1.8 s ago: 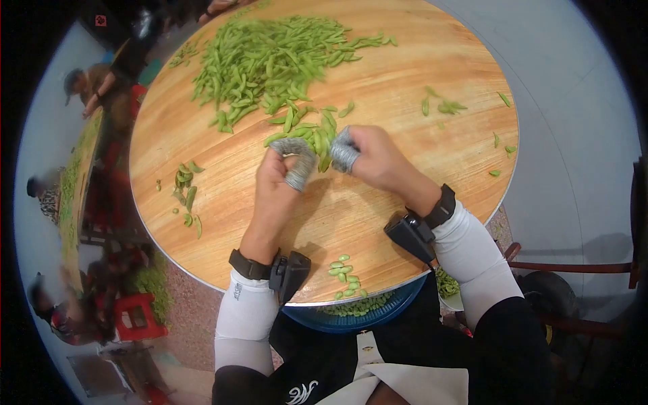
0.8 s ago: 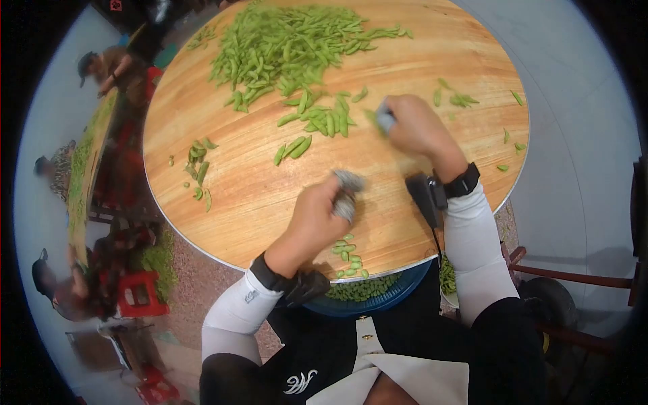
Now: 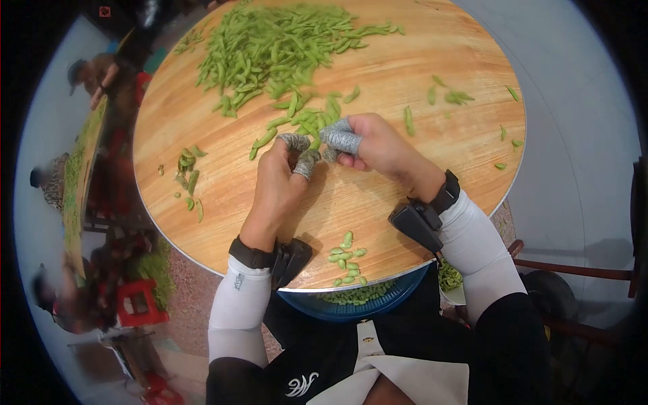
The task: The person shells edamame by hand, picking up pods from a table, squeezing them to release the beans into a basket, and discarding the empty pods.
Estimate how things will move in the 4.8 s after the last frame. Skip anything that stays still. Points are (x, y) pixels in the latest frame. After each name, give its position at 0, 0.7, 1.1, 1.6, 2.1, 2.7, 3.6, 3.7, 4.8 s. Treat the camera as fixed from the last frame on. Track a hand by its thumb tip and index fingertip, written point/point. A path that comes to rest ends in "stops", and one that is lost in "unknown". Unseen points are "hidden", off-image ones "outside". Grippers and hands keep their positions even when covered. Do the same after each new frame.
green edamame pod: (315, 143) (315, 140) (315, 142) (312, 147) (313, 153) (309, 163) hidden hidden hidden
green edamame pod: (265, 138) (265, 138) (265, 138) (265, 138) (265, 138) (265, 138) (269, 137) (272, 130) (316, 131)
left hand: (313, 157)/(307, 149) (308, 150)/(306, 143) (311, 157)/(303, 149) (299, 141)/(310, 158) (315, 149)/(316, 151) (309, 165)/(316, 158) (265, 137)/(263, 126) (267, 134)/(267, 126) (300, 137)/(306, 148)
right hand: (330, 141)/(331, 149) (324, 145)/(324, 150) (328, 141)/(327, 147) (327, 144)/(325, 146) (325, 151)/(327, 153) (325, 165)/(325, 160) (355, 113)/(354, 112) (337, 129)/(335, 125) (331, 129)/(325, 134)

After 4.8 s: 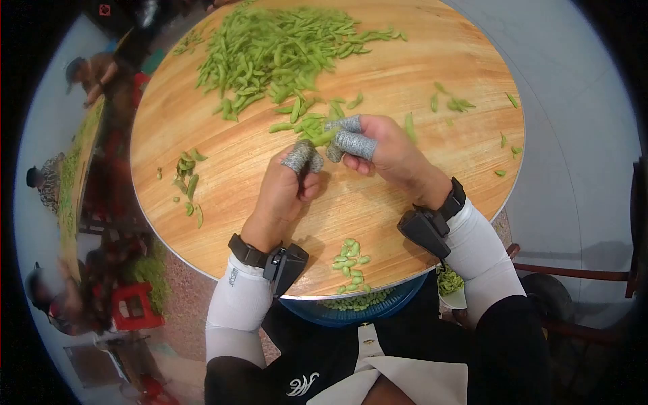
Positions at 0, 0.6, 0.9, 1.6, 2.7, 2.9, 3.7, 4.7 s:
green edamame pod: (323, 138) (325, 141) (328, 142) (329, 141) (324, 146) (315, 154) (394, 113) (396, 119)
left hand: (306, 144)/(312, 155) (315, 149)/(320, 158) (319, 154)/(323, 159) (330, 155)/(325, 155) (308, 141)/(327, 159) (307, 141)/(320, 164) (343, 221)/(348, 206) (245, 193)/(243, 186)

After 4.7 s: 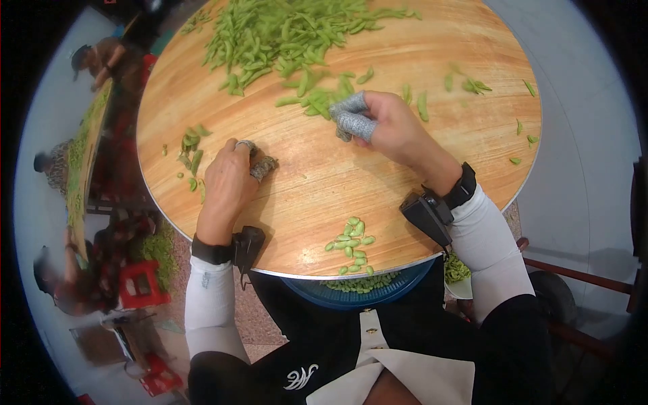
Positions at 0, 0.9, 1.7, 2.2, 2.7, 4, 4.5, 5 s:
short green edamame pod: hidden (273, 143) (327, 114) (331, 119) (330, 118) (324, 130) (333, 131) (315, 128)
left hand: (247, 168)/(245, 160) (261, 147)/(262, 130) (318, 125)/(316, 114) (326, 132)/(323, 123) (319, 127)/(321, 119) (313, 118)/(322, 128) (333, 123)/(330, 130) (309, 121)/(316, 139)
right hand: (342, 119)/(340, 120) (336, 132)/(330, 131) (338, 120)/(332, 121) (339, 121)/(339, 126) (338, 124)/(335, 124) (337, 133)/(332, 130) (335, 132)/(332, 129) (367, 109)/(363, 104)

